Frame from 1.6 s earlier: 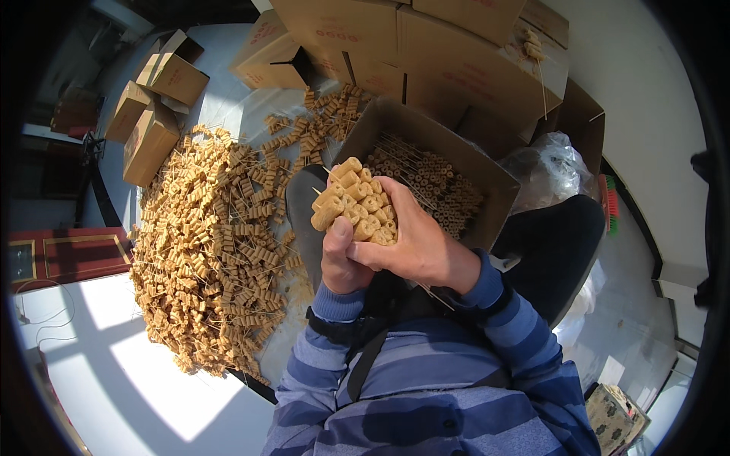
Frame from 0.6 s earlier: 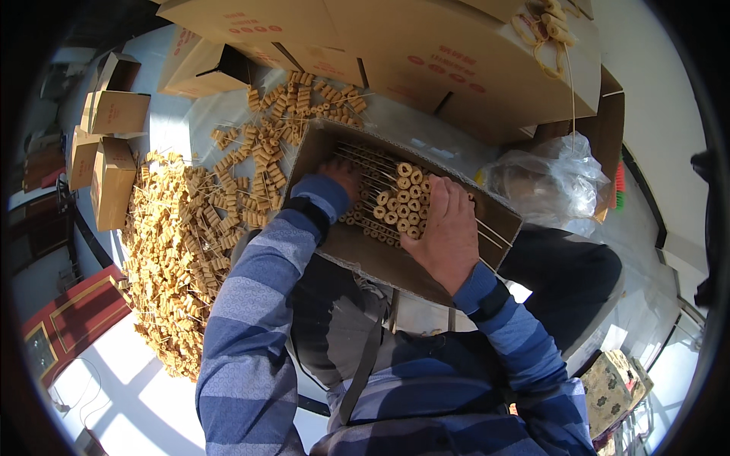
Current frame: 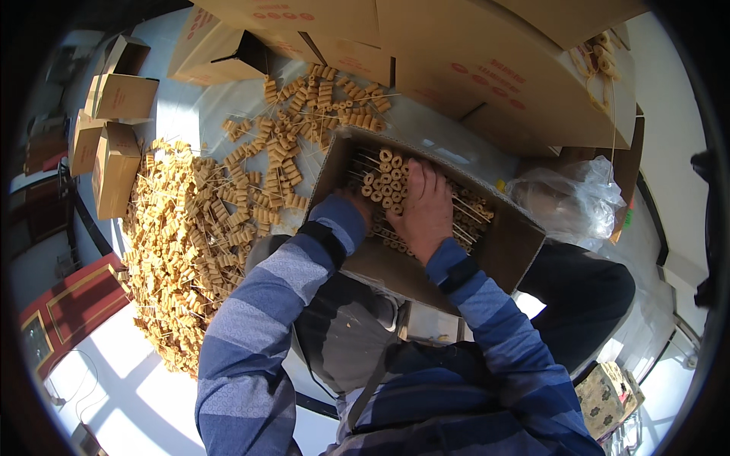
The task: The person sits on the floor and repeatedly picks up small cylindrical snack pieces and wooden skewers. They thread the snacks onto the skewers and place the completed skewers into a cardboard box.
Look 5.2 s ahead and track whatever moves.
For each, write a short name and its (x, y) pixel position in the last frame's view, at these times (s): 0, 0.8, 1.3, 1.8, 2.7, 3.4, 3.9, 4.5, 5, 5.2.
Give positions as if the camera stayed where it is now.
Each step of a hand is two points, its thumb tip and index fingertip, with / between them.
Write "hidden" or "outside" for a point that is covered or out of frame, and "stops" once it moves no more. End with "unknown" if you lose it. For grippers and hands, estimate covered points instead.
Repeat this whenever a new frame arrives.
bunch of snack skewers: (390, 182) (369, 159) stops
open cardboard box of skewers: (424, 222) (424, 222) (424, 222) (422, 213) (421, 198) (449, 172) (421, 183) stops
left hand: (360, 216)/(357, 205) (365, 202)/(367, 182) (367, 184)/(367, 167) (327, 191)/(318, 165) (356, 342)/(350, 335) (361, 320)/(355, 314) (297, 221)/(297, 203) (300, 216)/(304, 195) (304, 176)/(305, 179) (274, 181)/(281, 183)
right hand: (392, 209)/(413, 159) (380, 189)/(380, 146) (380, 191)/(376, 150) (403, 192)/(410, 179) (429, 248)/(429, 226) (444, 226)/(446, 205) (441, 252)/(439, 230) (437, 257)/(433, 232) (433, 254)/(430, 229) (431, 252)/(429, 228)

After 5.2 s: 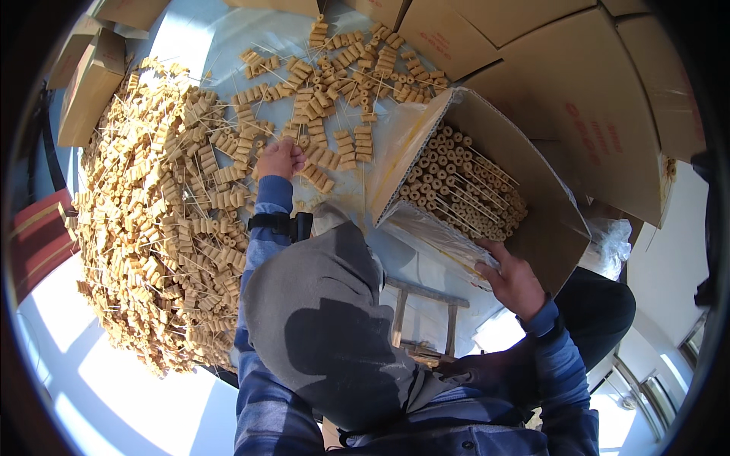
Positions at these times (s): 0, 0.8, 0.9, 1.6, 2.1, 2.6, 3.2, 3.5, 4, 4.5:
open cardboard box of skewers: (479, 192) (478, 193) (477, 193) (481, 205) (493, 222) (485, 229) (492, 226) stops
bunch of snack skewers: hidden hidden hidden (233, 163) (247, 132) (273, 114) (219, 149) (501, 223) (647, 245) (592, 232)
left hand: (289, 139)/(295, 144) (282, 169)/(281, 147) (279, 170)/(278, 155) (252, 202)/(249, 207) (270, 164)/(260, 169) (263, 143)/(272, 126) (232, 194)/(247, 218) (435, 366)/(421, 371) (268, 121)/(270, 114) (317, 169)/(295, 167)
right hand: (481, 267)/(483, 243) (480, 272)/(483, 249) (480, 273)/(482, 249) (477, 290)/(477, 273) (473, 303)/(477, 286) (476, 315)/(473, 293) (492, 308)/(494, 283) (461, 388)/(430, 335) (608, 271)/(576, 260) (552, 259)/(525, 256)

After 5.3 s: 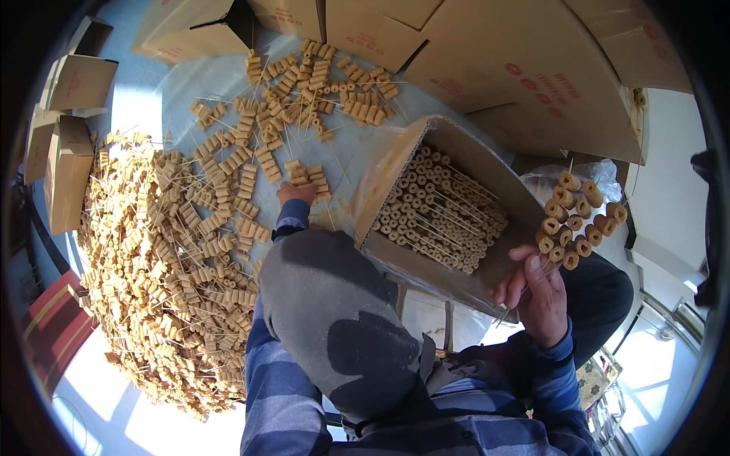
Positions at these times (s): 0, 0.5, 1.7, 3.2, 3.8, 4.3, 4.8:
bunch of snack skewers: (576, 222) (568, 253) (479, 375) (496, 383) (462, 402) (467, 396) (459, 396)
left hand: (316, 186)/(287, 184) (249, 269)/(228, 254) outside/(304, 411) (398, 435)/(420, 365) (425, 434)/(464, 365) (372, 434)/(447, 378) (369, 440)/(448, 377)
right hand: (538, 256)/(513, 255) (529, 293)/(502, 286) (473, 401)/(450, 405) (507, 397)/(503, 376) (446, 434)/(450, 402) (507, 384)/(477, 400) (489, 391)/(465, 389)

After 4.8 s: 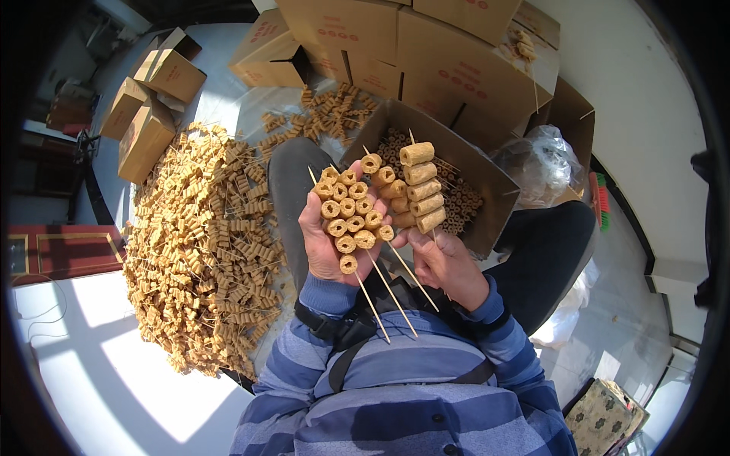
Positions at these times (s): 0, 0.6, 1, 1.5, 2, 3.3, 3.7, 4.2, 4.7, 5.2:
bunch of snack skewers: (376, 207) (368, 213) (374, 218) (389, 223) (407, 226) (403, 197) (420, 188) (478, 149) (453, 220) (447, 229)
left hand: (302, 192)/(360, 169) (306, 196)/(373, 175) (310, 200)/(390, 176) (331, 208)/(401, 180) (368, 212)/(417, 189) (358, 184)/(397, 164) (394, 210)/(407, 168) (468, 184)/(461, 130) (432, 233)/(456, 208) (432, 244)/(460, 218)
right hand: (413, 232)/(398, 242) (406, 240)/(399, 277) (403, 249)/(393, 295) (487, 196)/(460, 175) (432, 206)/(432, 177) (370, 276)/(445, 182) (397, 244)/(447, 180) (464, 265)/(502, 213) (462, 273)/(471, 234) (449, 269)/(453, 242)

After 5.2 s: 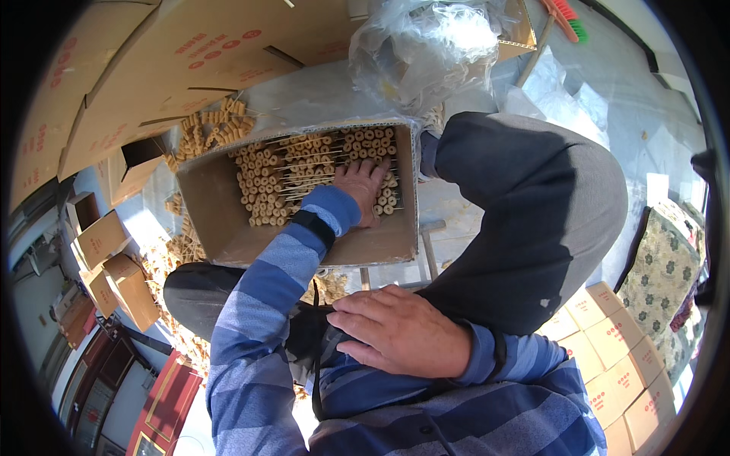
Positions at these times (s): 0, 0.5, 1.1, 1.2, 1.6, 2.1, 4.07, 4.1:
bunch of snack skewers: (374, 192) (374, 193) (373, 192) (374, 191) (284, 295) hidden hidden hidden
left hand: (371, 218)/(384, 161) (371, 214)/(386, 162) (356, 190)/(371, 167) (359, 191)/(373, 168) (248, 298)/(221, 268) (284, 303)/(284, 298) (272, 274)/(271, 272) (272, 275)/(271, 274)
right hand: (347, 351)/(334, 316) (345, 342)/(337, 315) (349, 336)/(346, 313) (350, 333)/(347, 311) (360, 297)/(357, 280) (347, 286)/(346, 274) (355, 272)/(357, 261) (354, 272)/(356, 261)

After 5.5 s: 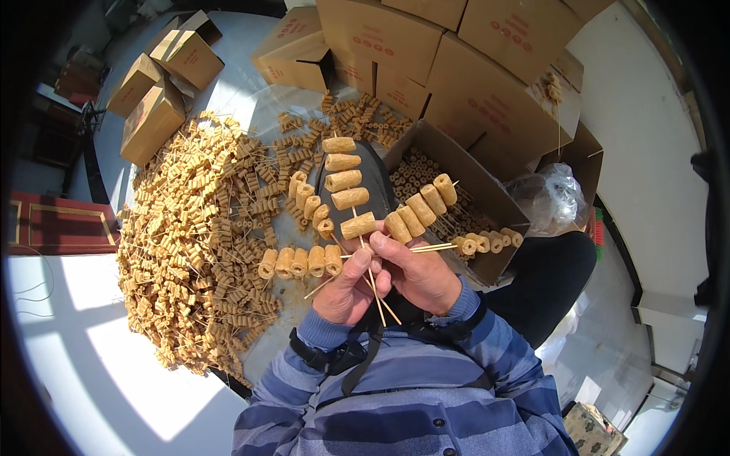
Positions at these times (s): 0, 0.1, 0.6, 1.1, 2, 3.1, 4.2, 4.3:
bunch of snack skewers: (359, 217) (363, 214) (385, 202) (402, 203) (436, 203) (396, 214) (412, 216) (411, 217)
left hand: (357, 248)/(375, 231) (357, 246)/(375, 237) (378, 243)/(380, 245) (390, 247)/(400, 255) (376, 258)/(385, 247) (362, 206)/(383, 184) (361, 202)/(372, 177) (363, 203)/(376, 178)
right hand: (380, 234)/(361, 235) (398, 221)/(377, 228) (434, 226)/(410, 236) (410, 249)/(398, 267) (418, 255)/(401, 261) (410, 268)/(415, 256) (412, 258)/(400, 270) (412, 259)/(402, 273)

